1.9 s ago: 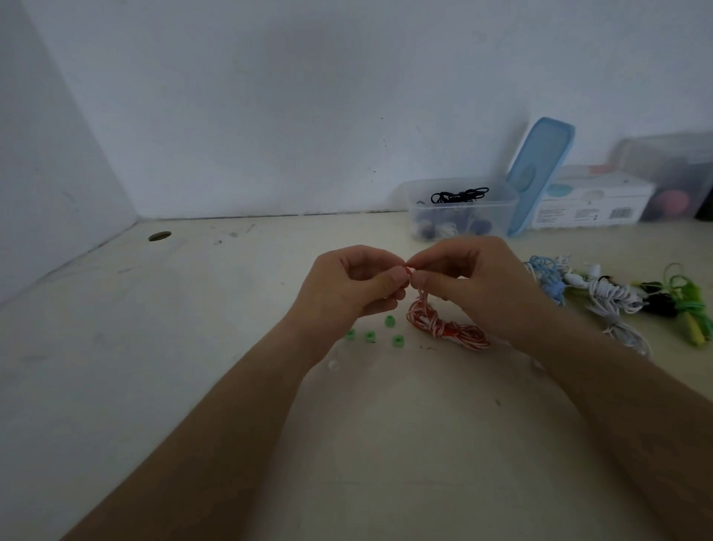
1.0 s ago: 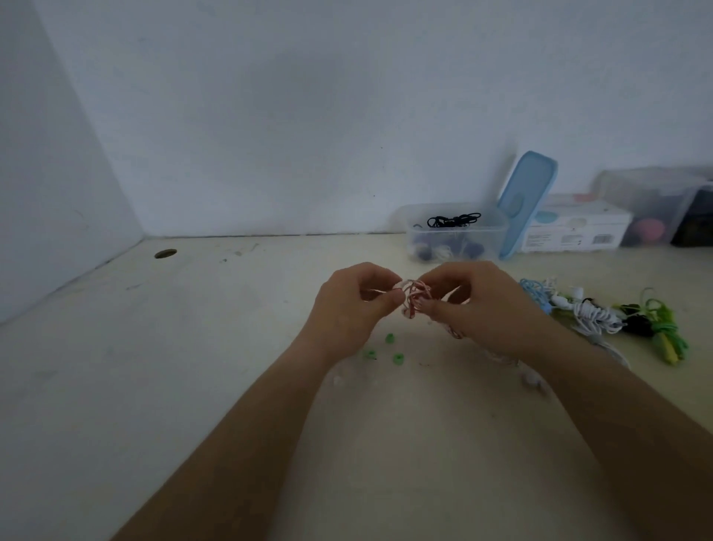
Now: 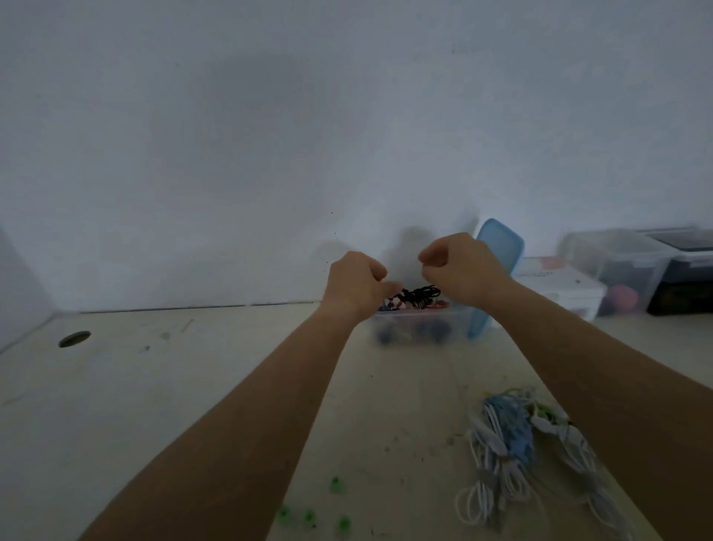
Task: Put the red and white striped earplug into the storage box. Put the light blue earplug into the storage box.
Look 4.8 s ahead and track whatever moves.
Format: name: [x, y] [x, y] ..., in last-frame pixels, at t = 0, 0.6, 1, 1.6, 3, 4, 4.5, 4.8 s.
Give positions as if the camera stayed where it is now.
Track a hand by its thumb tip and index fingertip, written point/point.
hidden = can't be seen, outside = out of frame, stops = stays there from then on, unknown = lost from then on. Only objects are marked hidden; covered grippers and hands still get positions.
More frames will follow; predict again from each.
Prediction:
light blue earphones: [511, 425] [511, 425] [508, 425] [515, 356] [468, 509] [430, 492] [408, 520] [397, 522]
translucent ear tip: hidden hidden hidden hidden hidden [285, 440] [333, 442] [336, 447]
left hand: [395, 285]/[374, 290] [479, 433]/[476, 410] [513, 494]/[475, 426] [493, 471]/[489, 461] [373, 467]/[380, 459] [288, 440]/[290, 438] [327, 458]/[329, 432] [324, 458]/[331, 436]
right hand: [426, 267]/[420, 255] [536, 391]/[496, 378] [498, 449]/[503, 404] [538, 346]/[542, 348] [417, 426]/[403, 411] [375, 416]/[357, 414] [356, 443]/[349, 436] [354, 448]/[350, 440]

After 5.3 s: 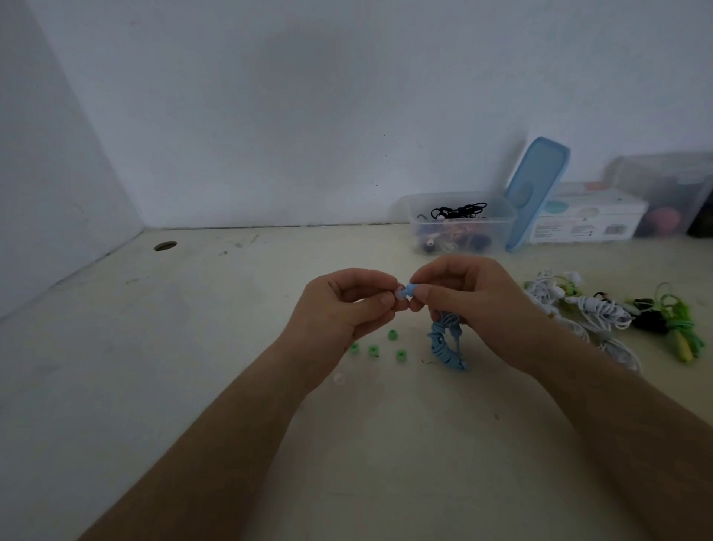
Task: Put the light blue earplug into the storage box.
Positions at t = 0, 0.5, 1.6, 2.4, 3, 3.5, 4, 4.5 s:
light blue earphones: [447, 341] [446, 344] [434, 327] [449, 300] [444, 326] [450, 337] [463, 342] [457, 337]
translucent ear tip: hidden hidden hidden hidden hidden hidden [381, 375] [383, 278]
left hand: [390, 300]/[395, 286] [397, 302]/[398, 289] [422, 308]/[415, 303] [423, 296]/[415, 287] [409, 301]/[411, 276] [392, 301]/[390, 302] [388, 372]/[389, 366] [379, 287]/[381, 269]
right hand: [415, 291]/[411, 289] [419, 298]/[407, 292] [432, 268]/[429, 267] [451, 258]/[452, 249] [447, 278]/[444, 292] [418, 282]/[410, 283] [425, 283]/[418, 282] [420, 279]/[411, 276]

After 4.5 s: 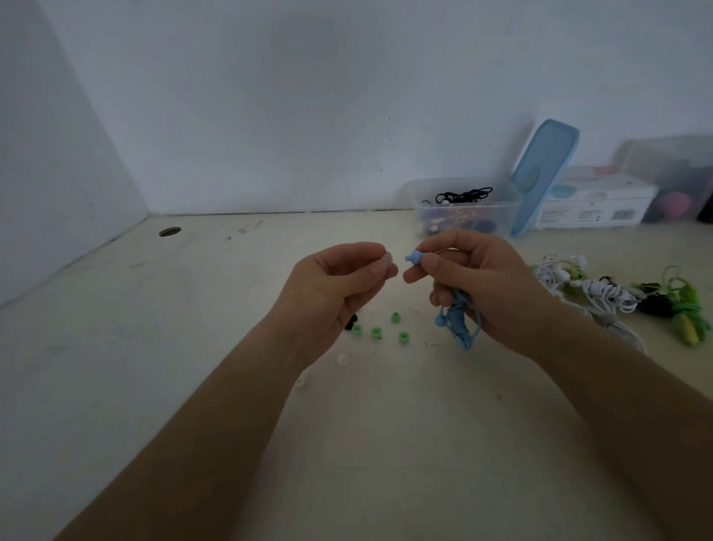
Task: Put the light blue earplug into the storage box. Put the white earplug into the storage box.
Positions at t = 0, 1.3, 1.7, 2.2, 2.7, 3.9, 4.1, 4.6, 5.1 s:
light blue earphones: [460, 318] [455, 321] [455, 323] [453, 322] [459, 297] [439, 201] stops
white earphones with gray strap: hidden hidden hidden hidden hidden [517, 329] [517, 329] [509, 330] [496, 280]
translucent ear tip: [387, 260] [401, 272] [402, 275] [403, 270] [450, 212] hidden hidden hidden hidden
left hand: [382, 268]/[385, 250] [392, 276]/[394, 260] [394, 280]/[395, 264] [393, 275]/[397, 260] [463, 304]/[446, 269] [443, 174]/[430, 162] [452, 185]/[444, 172] [538, 313]/[496, 278] [508, 276]/[503, 268]
right hand: [424, 260]/[414, 258] [421, 270]/[408, 264] [418, 272]/[408, 270] [419, 272]/[409, 268] [457, 218]/[451, 224] [493, 156]/[476, 153] [512, 160]/[494, 159] [573, 276]/[560, 262] [560, 295]/[530, 272]

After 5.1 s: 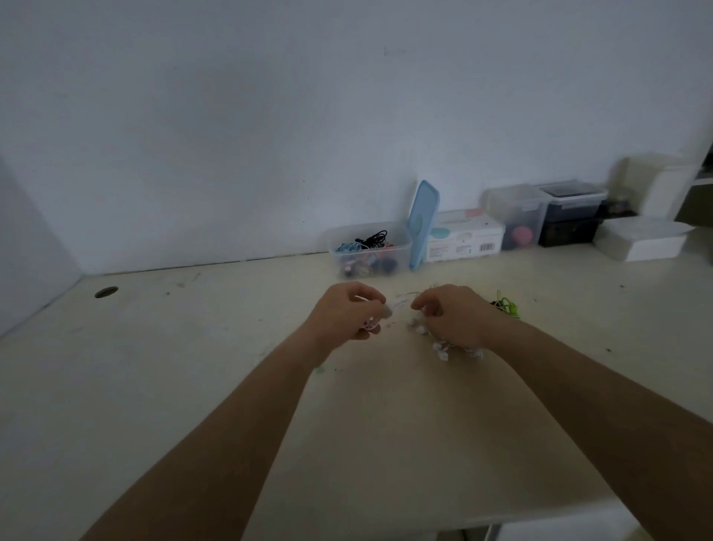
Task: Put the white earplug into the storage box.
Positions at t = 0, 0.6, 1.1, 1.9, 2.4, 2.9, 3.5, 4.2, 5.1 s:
white earphones with gray strap: [381, 315] [370, 293] [365, 290] [361, 332] [374, 381] [376, 383] [374, 380] [379, 392] [373, 392]
white ear tip: hidden hidden hidden hidden hidden [265, 350] [273, 339] [282, 326] [302, 321]
left hand: [386, 312]/[384, 306] [355, 294]/[368, 291] [354, 295]/[364, 291] [354, 329]/[352, 322] [352, 346]/[360, 342] [259, 320]/[271, 319] [286, 335]/[282, 339] [284, 328]/[281, 323] [296, 325]/[302, 312]
right hand: [431, 319]/[413, 303] [387, 306]/[377, 295] [420, 250]/[415, 255] [411, 273]/[411, 275] [381, 295]/[370, 299] [340, 297]/[331, 290] [335, 287]/[323, 295] [334, 326]/[323, 319] [320, 321]/[316, 313]

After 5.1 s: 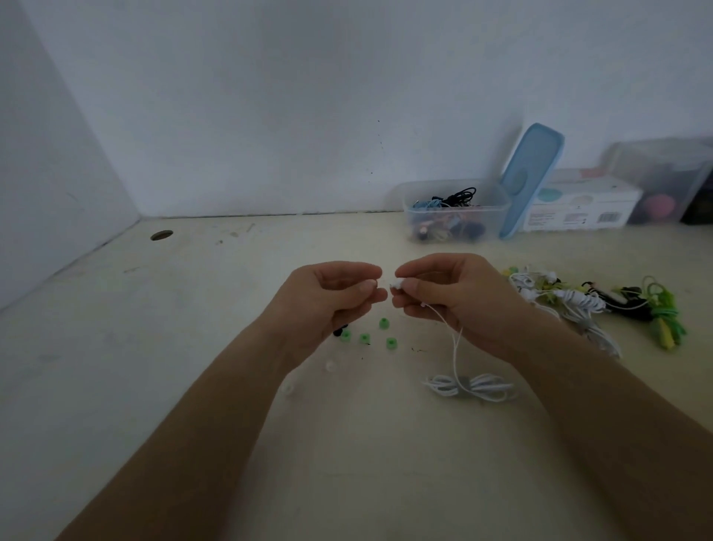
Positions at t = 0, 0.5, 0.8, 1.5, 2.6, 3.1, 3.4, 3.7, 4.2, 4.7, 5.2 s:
white ear tip: [378, 284] [383, 279] [383, 280] [387, 291] [391, 285] [392, 285] hidden hidden hidden hidden hidden
left hand: [370, 289]/[379, 274] [378, 293]/[384, 271] [374, 289]/[386, 271] [380, 298]/[389, 281] [382, 290]/[390, 274] [384, 290]/[394, 273] [395, 288]/[394, 277] [417, 328]/[418, 312] [374, 284]/[373, 289] [330, 289]/[335, 294] [337, 276]/[342, 279]
right hand: [403, 287]/[397, 277] [402, 283]/[395, 273] [402, 284]/[396, 275] [403, 291]/[393, 284] [404, 288]/[395, 279] [404, 290]/[397, 281] [425, 297]/[400, 285] [439, 289]/[416, 267] [417, 263]/[405, 273] [433, 291]/[403, 270] [419, 282]/[410, 263]

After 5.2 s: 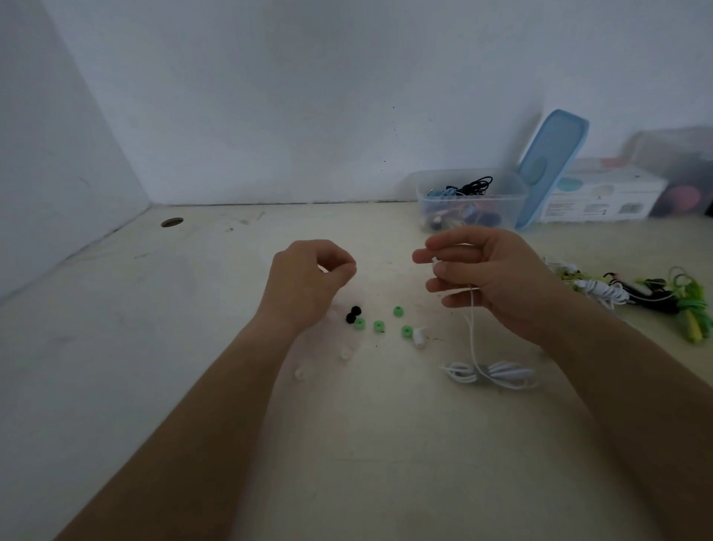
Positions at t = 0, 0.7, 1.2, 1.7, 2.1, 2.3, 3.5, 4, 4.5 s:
white earphones with gray strap: [483, 374] [482, 375] [483, 375] [482, 376] [482, 378] [483, 378] [484, 378] [470, 377] [497, 292]
white ear tip: [352, 269] [400, 268] [405, 269] [406, 275] [406, 277] [407, 277] [413, 291] hidden hidden
left hand: [351, 262]/[356, 265] [394, 276]/[400, 259] [401, 281]/[405, 262] [399, 281]/[406, 265] [401, 284]/[405, 268] [402, 283]/[405, 269] [419, 288]/[426, 266] [429, 338]/[441, 318] [431, 284]/[438, 266]
right hand: [436, 269]/[427, 249] [422, 272]/[422, 256] [417, 268]/[416, 257] [421, 274]/[414, 263] [421, 275]/[413, 265] [416, 276]/[414, 266] [426, 277]/[429, 275] [471, 410]/[457, 364] [471, 298]/[469, 275]

